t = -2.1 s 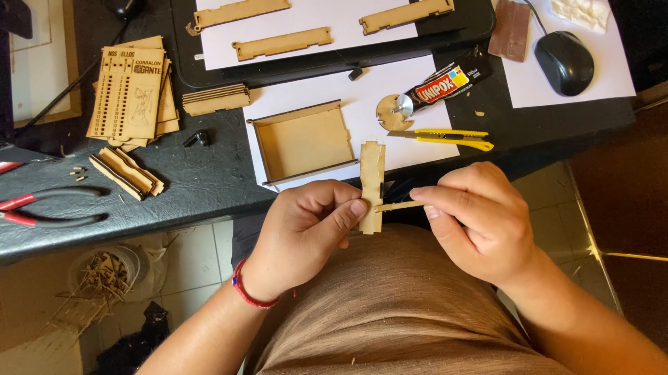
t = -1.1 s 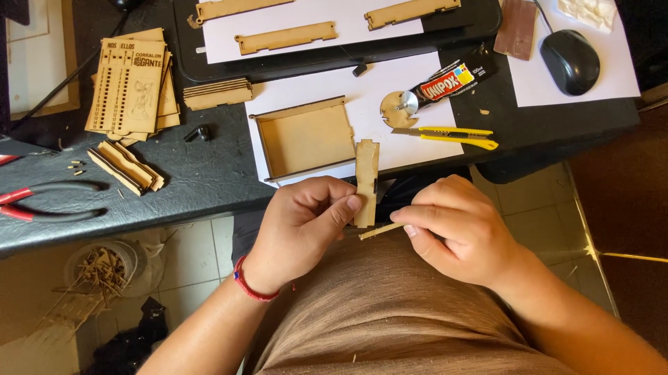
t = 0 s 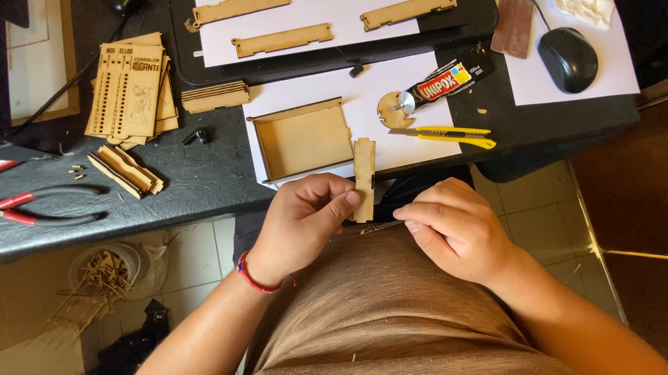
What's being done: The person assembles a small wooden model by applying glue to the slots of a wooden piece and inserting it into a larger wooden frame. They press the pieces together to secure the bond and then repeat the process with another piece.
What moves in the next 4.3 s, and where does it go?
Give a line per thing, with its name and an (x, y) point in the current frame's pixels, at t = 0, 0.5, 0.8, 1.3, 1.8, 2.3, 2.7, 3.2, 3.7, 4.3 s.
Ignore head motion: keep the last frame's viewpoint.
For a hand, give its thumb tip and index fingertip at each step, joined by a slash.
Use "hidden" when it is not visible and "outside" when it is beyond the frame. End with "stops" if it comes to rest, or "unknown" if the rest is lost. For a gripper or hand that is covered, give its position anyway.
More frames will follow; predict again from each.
notched wooden side panel: (364, 180) (360, 181) (362, 180) (364, 184) (368, 201) (357, 189) (364, 191) (363, 188) (372, 197) (371, 192)
thin wooden glue stick: (385, 226) (402, 208) (418, 185) (400, 206) (374, 226) (396, 205) (405, 183) (404, 202) (398, 161) (393, 229)
left hand: (351, 195)/(358, 201) (348, 196)/(354, 201) (350, 196)/(356, 201) (351, 198)/(357, 203) (358, 214)/(362, 217) (348, 203)/(354, 208) (351, 205)/(357, 211) (352, 202)/(358, 208) (363, 214)/(364, 223) (364, 209)/(363, 227)
right hand: (410, 217)/(396, 217) (433, 201)/(412, 196) (453, 189)/(436, 181) (431, 200)/(415, 194) (399, 217)/(383, 216) (426, 203)/(409, 196) (436, 185)/(422, 180) (441, 201)/(426, 199) (439, 155)/(425, 159) (425, 223)/(415, 223)

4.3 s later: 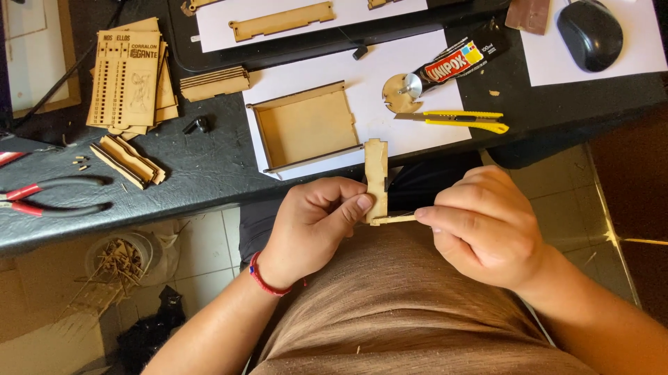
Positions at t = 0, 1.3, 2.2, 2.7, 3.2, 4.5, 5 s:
notched wooden side panel: (376, 181) (372, 177) (369, 175) (358, 186) (362, 191) (349, 181) (358, 182)
thin wooden glue stick: (399, 219) (410, 214) (407, 214) (402, 213) (396, 200) (374, 197) (391, 201)
left hand: (369, 199)/(367, 217) (364, 198)/(367, 203) (365, 195)/(366, 209) (354, 201)/(355, 211) (356, 204)/(358, 215) (340, 193)/(345, 198) (348, 195)/(354, 202)
right hand: (432, 213)/(421, 213) (445, 206)/(433, 208) (440, 206)/(427, 208) (431, 203)/(422, 206) (425, 197)/(413, 197) (397, 205)/(385, 199) (419, 200)/(407, 201)

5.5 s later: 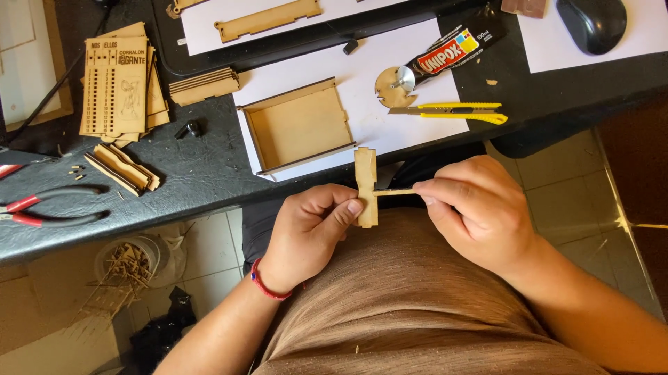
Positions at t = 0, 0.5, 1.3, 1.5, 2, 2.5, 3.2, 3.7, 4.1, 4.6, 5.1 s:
notched wooden side panel: (366, 187) (370, 191) (373, 199) (377, 202) (384, 212) (376, 225) (374, 224) (373, 223) (377, 227) (374, 227) (380, 229)
thin wooden glue stick: (398, 192) (405, 204) (413, 183) (414, 190) (438, 142) (436, 95) (402, 227) (413, 227) (416, 229) (417, 230) (402, 237)
left hand: (356, 202)/(362, 208) (360, 209)/(364, 216) (366, 216)/(366, 232) (369, 218)/(370, 233) (375, 228)/(375, 242) (368, 239)/(383, 247) (368, 235)/(376, 249) (364, 236)/(375, 244) (369, 239)/(380, 249) (367, 237)/(377, 254) (371, 240)/(382, 250)
right hand: (429, 186)/(417, 190) (433, 193)/(426, 196) (446, 178)/(441, 179) (447, 181)/(440, 185) (472, 140)/(466, 145) (472, 97)/(459, 95) (451, 224)/(435, 211) (460, 229)/(440, 215) (452, 214)/(434, 222) (458, 223)/(442, 221) (439, 229)/(430, 222)

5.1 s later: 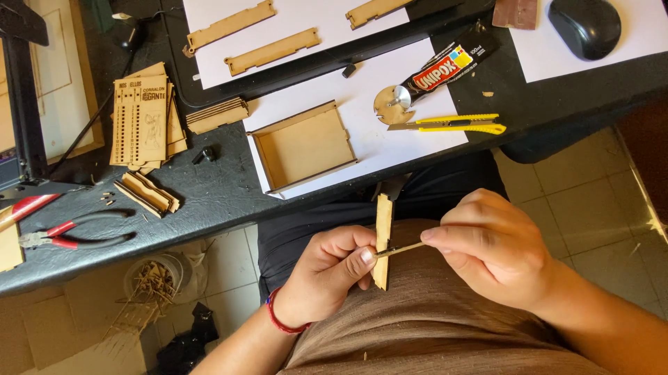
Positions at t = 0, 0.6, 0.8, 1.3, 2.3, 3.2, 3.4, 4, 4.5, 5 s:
notched wooden side panel: (382, 242) (383, 243) (385, 241) (384, 242) (379, 236) (375, 229) stops
thin wooden glue stick: (402, 249) (398, 253) (400, 243) (392, 251) (387, 243) (388, 238) (395, 229) (385, 227) (389, 229) (393, 230)
left hand: (373, 252)/(385, 262) (375, 254)/(386, 263) (378, 252)/(386, 266) (377, 255)/(390, 259) (373, 247)/(382, 257) (368, 238)/(378, 253) (366, 233)/(377, 242) stops
right hand: (438, 240)/(427, 234) (432, 253)/(420, 243) (434, 239)/(423, 233) (420, 250)/(412, 243) (417, 246)/(406, 237) (416, 243)/(405, 234) (420, 238)/(405, 220) (416, 238)/(391, 235) (422, 243)/(397, 238) (425, 246)/(407, 238)

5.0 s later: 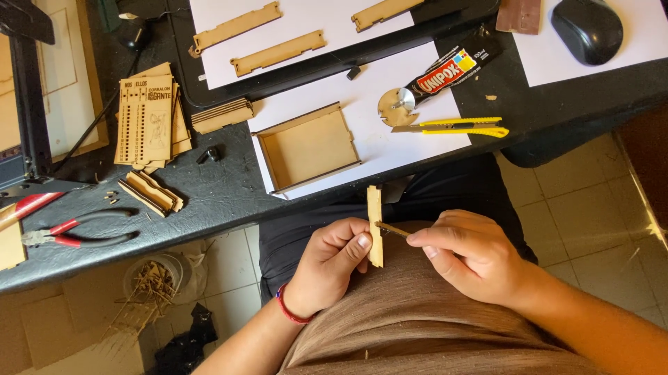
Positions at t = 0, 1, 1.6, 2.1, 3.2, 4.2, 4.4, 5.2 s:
thin wooden glue stick: (397, 230) (398, 228) (391, 219) (391, 222) (398, 232) (412, 230) (408, 237) (405, 226)
left hand: (368, 237)/(380, 245) (368, 231)/(379, 241) (360, 228)/(368, 239) (365, 232)/(373, 242) (361, 232)/(369, 244) (374, 246)/(375, 245) stops
right hand: (428, 246)/(411, 238) (432, 237)/(410, 233) (416, 228)/(398, 221) (418, 231)/(397, 225) (431, 232)/(411, 228) (441, 235)/(426, 226) (435, 241)/(421, 233) (433, 226)/(412, 218)

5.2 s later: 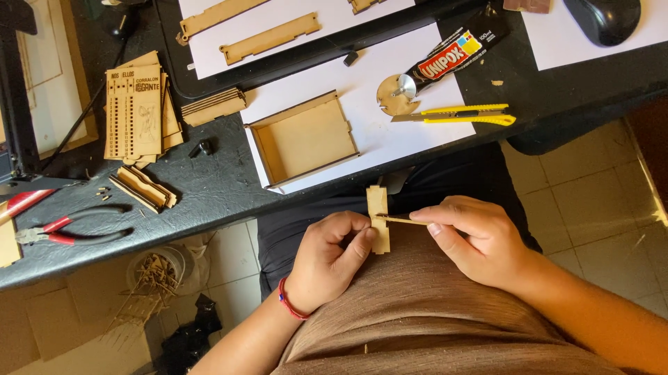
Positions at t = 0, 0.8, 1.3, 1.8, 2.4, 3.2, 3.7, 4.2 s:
right hand: (433, 220)/(411, 212) (418, 222)/(398, 211) (416, 219)/(399, 209) (427, 217)/(411, 208) (419, 220)/(403, 215) (428, 225)/(410, 223) (429, 226)/(408, 225) (422, 229)/(403, 229)

